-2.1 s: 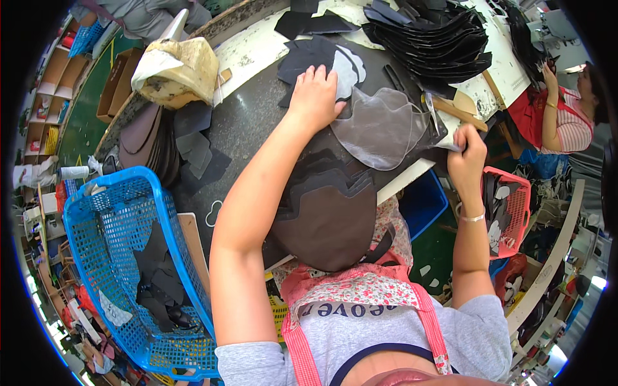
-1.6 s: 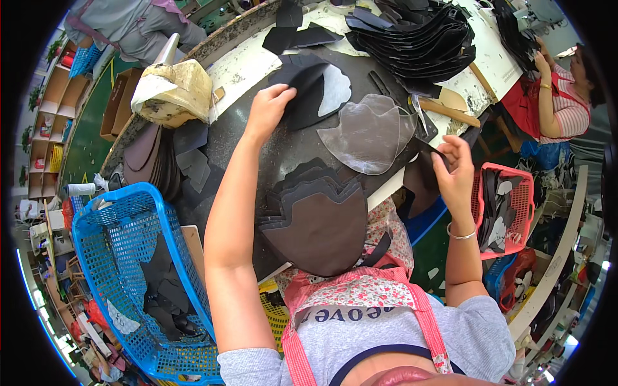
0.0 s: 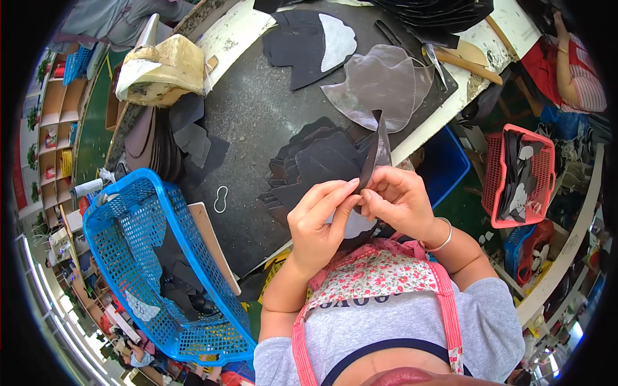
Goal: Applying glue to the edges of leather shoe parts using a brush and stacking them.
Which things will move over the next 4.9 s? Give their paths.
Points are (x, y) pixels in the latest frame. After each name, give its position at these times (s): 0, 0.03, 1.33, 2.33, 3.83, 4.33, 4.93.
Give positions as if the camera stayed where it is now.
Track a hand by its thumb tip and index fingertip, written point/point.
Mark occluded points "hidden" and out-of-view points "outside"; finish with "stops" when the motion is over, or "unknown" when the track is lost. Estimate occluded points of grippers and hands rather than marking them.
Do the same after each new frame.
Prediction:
brown leather shoe upper: (378, 154) (378, 154) (374, 173) (380, 196) (330, 184) (341, 193) (343, 194)
clear plastic backing film: hidden hidden (376, 163) (424, 177) hidden hidden hidden
left hand: (349, 196)/(352, 180) (350, 195)/(353, 179) (365, 207)/(363, 194) (345, 171)/(344, 177) (299, 198)/(279, 185) (311, 202)/(286, 185) (321, 211)/(288, 190)
right hand: (363, 196)/(364, 197) (363, 195)/(363, 195) (371, 201)/(388, 205) (447, 154)/(451, 172) (380, 161)/(382, 160) (381, 168)/(392, 175) (394, 151)/(404, 157)

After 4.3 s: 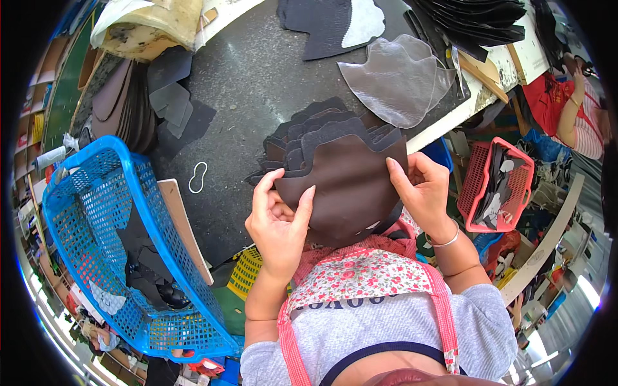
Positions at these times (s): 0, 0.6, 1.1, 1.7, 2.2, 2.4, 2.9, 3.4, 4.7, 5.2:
brown leather shoe upper: (346, 185) (349, 187) (342, 177) (338, 176) (359, 193) (359, 193) hidden hidden hidden hidden
brown leather shoe upper: (391, 83) (391, 83) (391, 83) (391, 83) (403, 79) (402, 75) (413, 92) (400, 145) (399, 131) (369, 168)
black lining with white toe patch: (334, 22) (334, 22) (334, 22) (334, 22) (334, 22) (327, 6) (346, 150) (321, 164) stops
left hand: (308, 192)/(282, 169) (319, 202)/(288, 176) (354, 239)/(356, 217) (357, 237)/(356, 217) (364, 111)/(354, 84) (349, 46)/(343, 25) (298, 202)/(321, 175) (389, 210)/(393, 184) (369, 180)/(373, 167) (330, 189)/(337, 191)
right hand: (389, 164)/(399, 172) (406, 148)/(414, 156) (393, 211)/(376, 194) (391, 227)/(385, 219) (401, 121)/(403, 114) (405, 118)/(408, 115) (417, 123)/(420, 121) (392, 187)/(400, 189) (392, 165)/(408, 171) (344, 213)/(356, 215)

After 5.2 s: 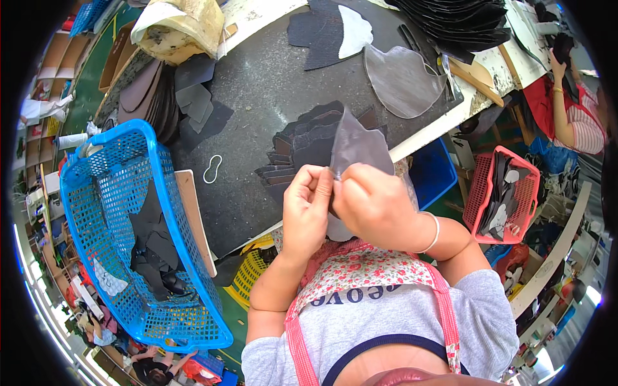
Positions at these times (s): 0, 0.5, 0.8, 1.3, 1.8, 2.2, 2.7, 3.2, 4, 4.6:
brown leather shoe upper: (359, 154) (362, 186) (373, 166) (379, 186) (369, 196) (368, 193) (354, 200) (333, 188) (335, 196) (332, 191)
clear plastic backing film: (357, 150) (420, 186) hidden hidden hidden hidden hidden hidden hidden hidden
left hand: (327, 176)/(333, 179) (320, 154)/(323, 162) (374, 161)/(374, 156) (352, 226)/(356, 200) (298, 215)/(315, 185) (282, 194)/(298, 190) (316, 212)/(317, 206) (293, 194)/(274, 180) (297, 201)/(274, 183) (315, 233)/(320, 212)
right hand: (339, 197)/(349, 198) (454, 162)/(460, 185) (430, 172)/(435, 164) (411, 178)/(394, 160) (400, 176)/(386, 169) (420, 169)/(406, 157) (396, 177)/(383, 166) (369, 171)/(391, 186) (374, 182)/(388, 185) (373, 228)/(353, 207)

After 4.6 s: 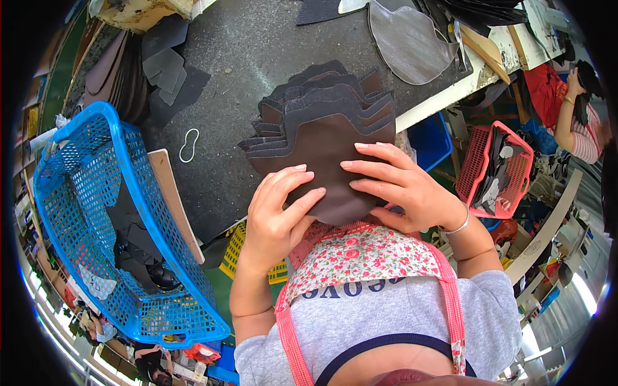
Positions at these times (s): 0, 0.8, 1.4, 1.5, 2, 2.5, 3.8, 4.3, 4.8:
brown leather shoe upper: (408, 43) (414, 36) (423, 65) (424, 98) (403, 139) (390, 132) (370, 144) (384, 167) (414, 163)
black lining with white toe patch: (326, 8) outside (356, 147) (332, 147) stops
clear plastic backing film: hidden hidden hidden hidden hidden hidden (370, 136) (438, 174) hidden
left hand: (313, 214)/(320, 191) (340, 14)/(340, 2) (313, 223)/(320, 205) (314, 229)/(317, 206) (388, 203)/(394, 172) (356, 179)/(357, 159) (333, 158)/(333, 165) (323, 118)/(320, 124) (446, 204)/(448, 188)
right hand: (379, 208)/(359, 186) (413, 71)/(416, 68) (439, 89)/(442, 88) (434, 118)/(437, 118) (389, 181)/(401, 181) (371, 177)/(371, 172) (348, 189)/(367, 191) (489, 159)/(485, 179) (470, 162)/(432, 158)

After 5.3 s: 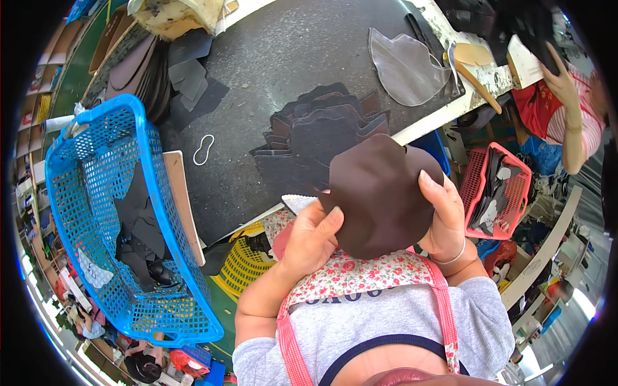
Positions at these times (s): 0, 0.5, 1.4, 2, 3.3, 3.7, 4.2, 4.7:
brown leather shoe upper: (380, 196) (332, 166) (333, 183) (333, 180) (348, 174) (362, 144) (356, 143) (305, 140)
stack of layered leather shoe parts: (314, 137) (314, 137) (314, 137) (314, 137) (335, 154) (348, 130) (348, 132) (309, 128)
yellowed plastic glue pot: (179, 14) (179, 14) (179, 14) (179, 14) (179, 14) (188, 1) outside outside
left hand: (337, 205)/(346, 200) (287, 176)/(270, 166) (290, 187)/(270, 171) (302, 228)/(323, 201) (326, 182)/(283, 164) (352, 172)/(292, 140) (344, 155)/(297, 123) (303, 153)/(265, 114)
right hand: (418, 175)/(399, 157) (378, 158)/(387, 167) (374, 170)/(392, 180) (392, 205)/(369, 185) outside outside outside outside

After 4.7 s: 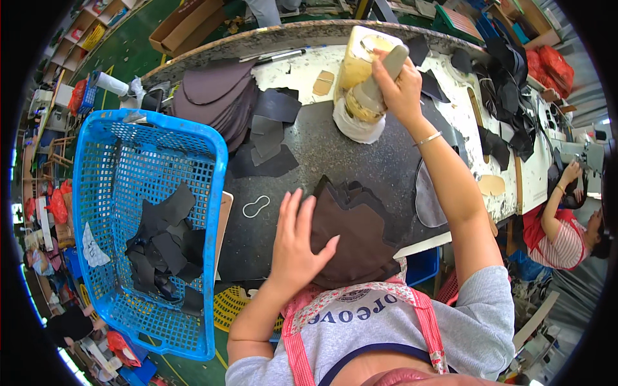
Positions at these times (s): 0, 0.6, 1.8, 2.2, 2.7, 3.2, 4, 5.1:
stack of layered leather shoe parts: (355, 230) (344, 235) stops
yellowed plastic glue pot: (362, 82) (348, 120) stops
cone-shaped glue pot cap: (380, 81) (447, 106) (435, 133) stops
green glue brush: hidden (383, 90) (387, 193) (408, 238) (410, 220) (379, 83) (353, 107) (353, 107)
bunch of small black leather pieces: (166, 230) (166, 230) (166, 230) (166, 230) (166, 230) (166, 230) (165, 230) (417, 174)
left hand: (343, 246)/(325, 205) (378, 280)/(382, 236) (359, 290)/(357, 258) (357, 289)/(357, 258) (357, 286)/(359, 257) (307, 299)/(296, 287) (165, 254)/(150, 236) (238, 206)/(215, 181)
right hand: (376, 63)/(378, 55) (448, 88)/(457, 93) (365, 213)/(378, 193) (385, 247)/(404, 229) (387, 226)/(409, 212) (370, 75)/(387, 73) (349, 119)/(357, 109) (449, 156)/(458, 137)

